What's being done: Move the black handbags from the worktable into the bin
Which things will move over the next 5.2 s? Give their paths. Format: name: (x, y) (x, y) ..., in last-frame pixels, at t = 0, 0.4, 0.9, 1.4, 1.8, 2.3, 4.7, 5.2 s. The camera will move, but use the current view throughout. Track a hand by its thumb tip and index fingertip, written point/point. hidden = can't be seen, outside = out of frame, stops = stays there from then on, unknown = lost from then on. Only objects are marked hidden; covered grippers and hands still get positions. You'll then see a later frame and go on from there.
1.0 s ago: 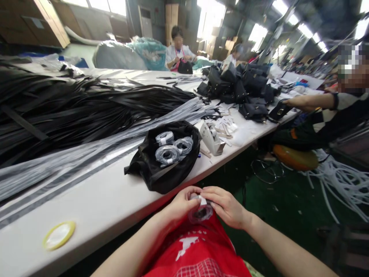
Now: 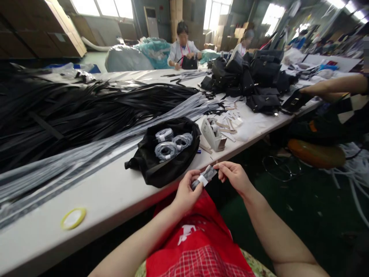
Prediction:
coiled strap in clear wrap: (204, 178) (200, 183) (196, 179) (201, 189) (167, 153) hidden hidden hidden
right hand: (219, 165)/(214, 168) (203, 187)/(202, 196) (194, 191)/(194, 197) (193, 193)/(194, 194) (196, 187)/(195, 188) (202, 169)/(202, 165) unknown

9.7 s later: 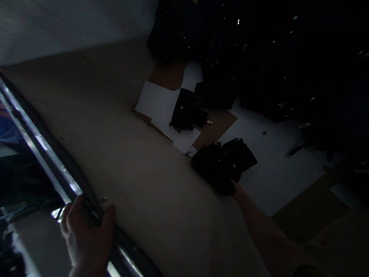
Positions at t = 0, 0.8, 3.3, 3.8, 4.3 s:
bunch of black handbags: (224, 164) (223, 161) outside outside outside
left hand: (114, 203)/(81, 194) (111, 204)/(79, 196) outside unknown
right hand: (227, 180)/(224, 179) (227, 172)/(226, 173) outside outside outside

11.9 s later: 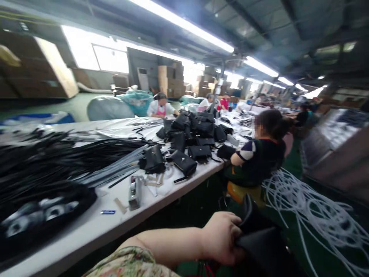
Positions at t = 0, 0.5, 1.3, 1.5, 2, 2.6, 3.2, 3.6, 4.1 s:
bunch of studded black handbags: (262, 242) (165, 166) (130, 149) (126, 156) stops
black flap handbag: (199, 152) (199, 152) (199, 152) (199, 152) (199, 152) (199, 152) (192, 144) (154, 138) (149, 148)
left hand: (243, 259)/(232, 247) (150, 170)/(151, 173) (127, 156)/(128, 154) (132, 167)/(128, 162) (129, 167)/(121, 167) (128, 164)/(119, 167) (123, 168)/(113, 171) (119, 167)/(110, 169) unknown

